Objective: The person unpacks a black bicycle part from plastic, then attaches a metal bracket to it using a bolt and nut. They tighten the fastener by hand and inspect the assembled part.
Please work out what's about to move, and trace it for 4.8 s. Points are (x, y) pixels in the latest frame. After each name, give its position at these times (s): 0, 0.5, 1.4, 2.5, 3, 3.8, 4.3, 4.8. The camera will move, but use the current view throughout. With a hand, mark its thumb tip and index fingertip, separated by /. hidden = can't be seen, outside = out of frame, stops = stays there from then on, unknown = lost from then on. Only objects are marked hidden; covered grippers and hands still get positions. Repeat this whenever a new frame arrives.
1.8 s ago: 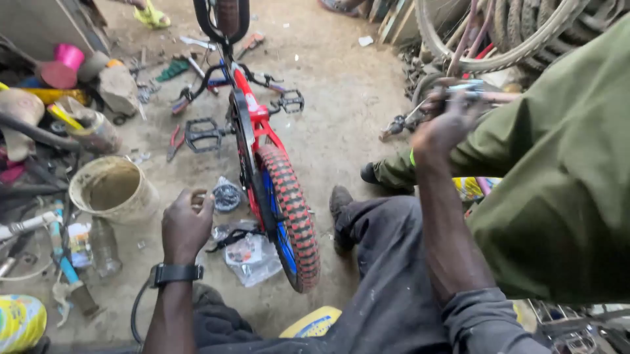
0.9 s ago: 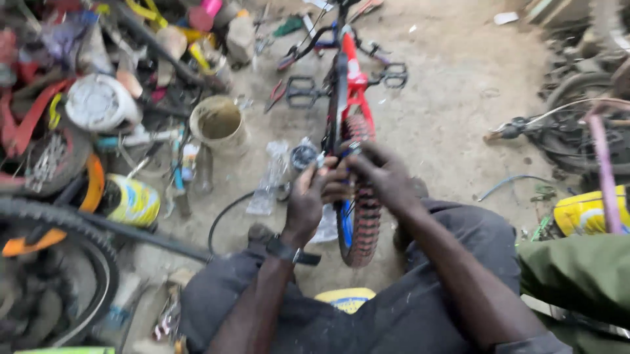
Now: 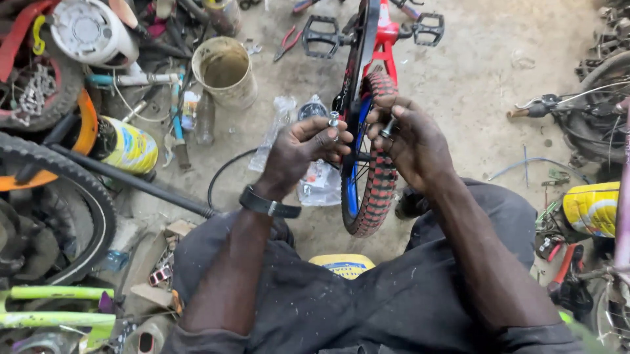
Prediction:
black plastic training wheel: (313, 112) (313, 112) hidden (308, 142) (317, 134) (342, 134) (307, 125) (304, 126)
black plastic training wheel: hidden hidden hidden (323, 119) (337, 135) (352, 116) hidden hidden
clear plastic bag: (313, 108) (313, 108) (295, 123) (316, 120) (324, 128) (349, 122) (316, 122) (312, 122)
silver bolt with nut: (389, 128) (372, 123) (371, 113) hidden hidden hidden hidden hidden
left hand: (333, 131)/(342, 125) (288, 114)/(282, 99) (307, 136)/(291, 129) (285, 113)/(319, 113) (289, 144)/(310, 122) (335, 152)/(314, 100) (308, 125)/(293, 119) (299, 127)/(283, 120)
right hand: (394, 110)/(380, 100) (369, 90)/(366, 107) (355, 112)/(349, 124) (358, 123)/(358, 93) (380, 101)/(383, 118) (382, 86)/(378, 100) (343, 125)/(343, 122) (337, 128)/(338, 127)

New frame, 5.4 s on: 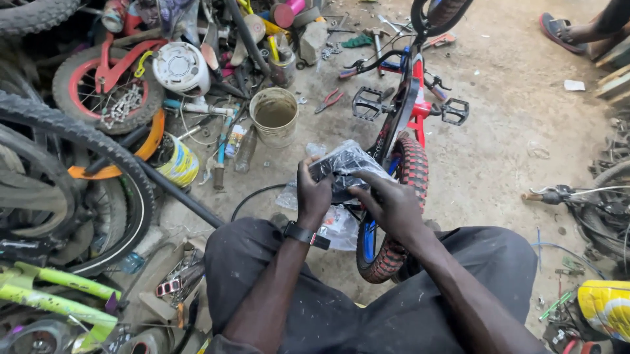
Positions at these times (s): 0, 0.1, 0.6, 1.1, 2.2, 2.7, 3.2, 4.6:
black plastic training wheel: (335, 167) (331, 172) (340, 162) (339, 154) (361, 167) (335, 184) (333, 212) (304, 223)
black plastic training wheel: hidden hidden hidden (364, 177) (284, 148) (309, 138) (343, 149) (410, 141)
clear plastic bag: (346, 169) (343, 171) (338, 157) (365, 151) (299, 150) (326, 137) (351, 152) (299, 173)
left hand: (331, 177)/(320, 160) (332, 178)/(319, 161) (323, 170)/(310, 154) (337, 184)/(322, 140) (273, 141)/(272, 139) (288, 148)/(297, 151) (316, 145)/(316, 139) (290, 192)/(287, 192)
right hand: (356, 189)/(358, 174) (349, 198)/(352, 177) (349, 188)/(359, 193) (368, 165)/(375, 178) (376, 176)/(384, 187) (344, 210)/(355, 202) (380, 164)/(376, 162) (421, 151)/(424, 163)

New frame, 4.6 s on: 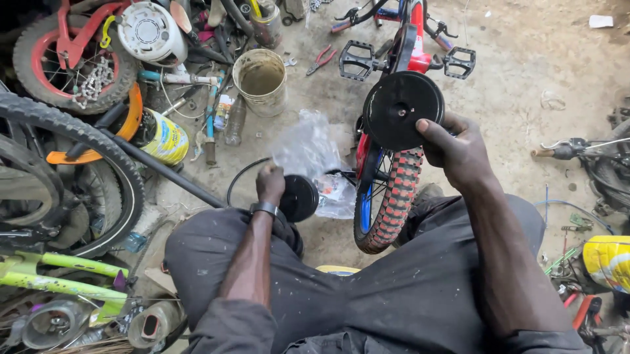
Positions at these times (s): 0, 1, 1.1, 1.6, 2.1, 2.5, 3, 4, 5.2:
black plastic training wheel: (296, 198) (317, 206) (315, 205) (310, 188) (298, 159) (275, 163) (256, 141) (329, 152) (342, 173)
black plastic training wheel: (404, 111) (382, 122) (382, 129) (367, 121) (356, 125) (323, 147) (320, 159) (315, 184) (315, 184)
black slotted metal bracket: (340, 173) (340, 173) (324, 168) (329, 165) (314, 129) (267, 115) (257, 109) (376, 90) (433, 78)
left hand: (279, 166)/(277, 166) (311, 179)/(298, 175) (311, 176)/(299, 173) (316, 160)/(310, 168) (310, 121)/(301, 128) (274, 122)/(270, 122) (254, 104)/(256, 106) (299, 105)/(301, 114) (339, 128)/(353, 129)
right hand: (417, 124)/(420, 136) (395, 142)/(396, 139) (395, 150)/(394, 140) (367, 145)/(379, 148) (366, 150)/(373, 153) (329, 157)/(328, 174) (312, 191)/(310, 195) (381, 109)/(363, 121) (407, 99)/(411, 117)

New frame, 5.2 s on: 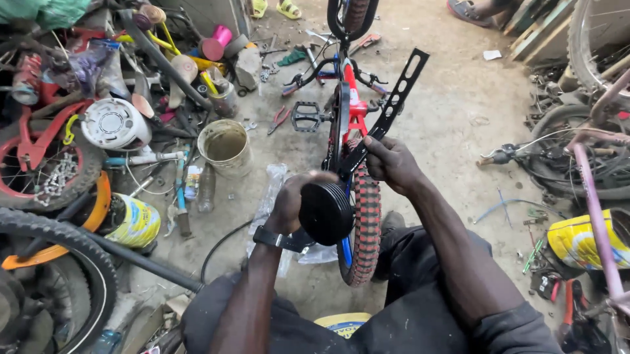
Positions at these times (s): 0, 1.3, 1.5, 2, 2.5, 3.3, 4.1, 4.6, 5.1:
black plastic training wheel: (326, 211) (302, 190) (301, 189) (301, 187) (310, 193) (326, 202) (327, 199) (323, 207) (329, 208)
black slotted metal bracket: (386, 116) (251, 123) (254, 125) (262, 143) (270, 120) (294, 121) stops
silver bolt with nut: hidden (343, 179) (342, 178) (343, 169) (331, 163) (322, 172) (322, 172) (314, 176) (320, 176)
left hand: (314, 171)/(328, 170) (269, 163)/(273, 166) (272, 162)/(276, 164) (274, 167)/(280, 169) (286, 163)/(289, 175) (314, 176)/(317, 173) (313, 172)/(314, 180) stops
right hand: (368, 136)/(376, 151) (352, 185)/(325, 158) (350, 179)/(329, 159) (344, 159)/(334, 152) (339, 162)/(333, 154) (332, 159)/(336, 178) (320, 183)/(323, 171) (321, 177)/(323, 183) (325, 171)/(327, 183)

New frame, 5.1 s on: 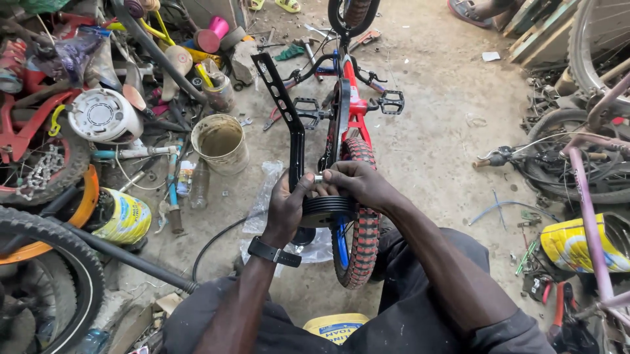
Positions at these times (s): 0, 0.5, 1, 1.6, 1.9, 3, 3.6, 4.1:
black plastic training wheel: (328, 210) (348, 207) (373, 222) (358, 222) (359, 228) (342, 250) (338, 257) (341, 257)
black slotted metal bracket: (293, 123) (320, 115) (354, 125) (333, 117) (330, 121) (307, 150) (311, 160) (313, 161)
silver bolt with nut: (319, 178) (341, 173) (373, 187) (357, 185) (358, 191) (338, 213) (337, 219) (336, 223)
left hand: (309, 174)/(311, 178) (334, 169)/(334, 174) (360, 181)/(359, 185) (342, 179)/(346, 182) (346, 188)/(348, 190) (328, 209)/(331, 206) (321, 218)/(326, 216) (327, 220)/(332, 216)
right hand: (324, 173)/(326, 185) (346, 171)/(346, 180) (401, 164)/(387, 175) outside/(617, 255) (384, 186)/(379, 193) (350, 218)/(347, 212) (342, 229)/(341, 222) (340, 219)/(341, 219)

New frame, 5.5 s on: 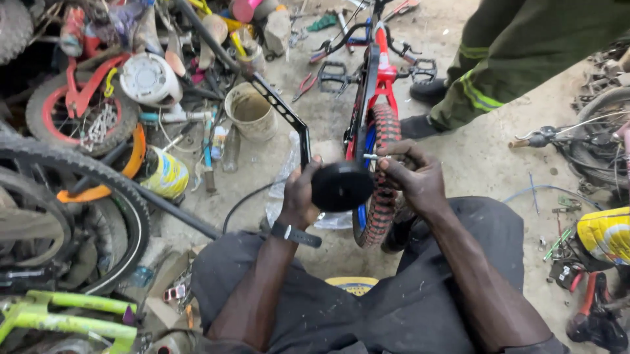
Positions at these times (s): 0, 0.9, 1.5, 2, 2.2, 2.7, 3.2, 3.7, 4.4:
black plastic training wheel: (342, 186) (337, 176) (334, 178) (341, 179) (367, 170) (341, 203) (342, 215) (337, 202) (366, 203)
black slotted metal bracket: (292, 120) (286, 133) (286, 129) (299, 108) (294, 98) (277, 103) (288, 103) (283, 155) (297, 157)
silver bolt with nut: (375, 156) (338, 178) (333, 180) hidden hidden hidden (328, 204) (335, 201) (345, 196)
left hand: (319, 160)/(320, 167) (312, 157)/(313, 164) (312, 155)/(315, 161) (318, 152)/(325, 159) (321, 154)/(322, 159) (311, 152)/(316, 155) (329, 164)/(334, 166) (317, 164)/(315, 157) (316, 158)/(319, 153)
right hand: (379, 165)/(380, 152) (338, 183)/(348, 177) (344, 176)/(353, 154) (348, 188)/(351, 169) (370, 173)/(370, 164) (348, 213)/(349, 176) (348, 223)/(343, 183) (339, 207)/(343, 192) (366, 213)/(338, 185)

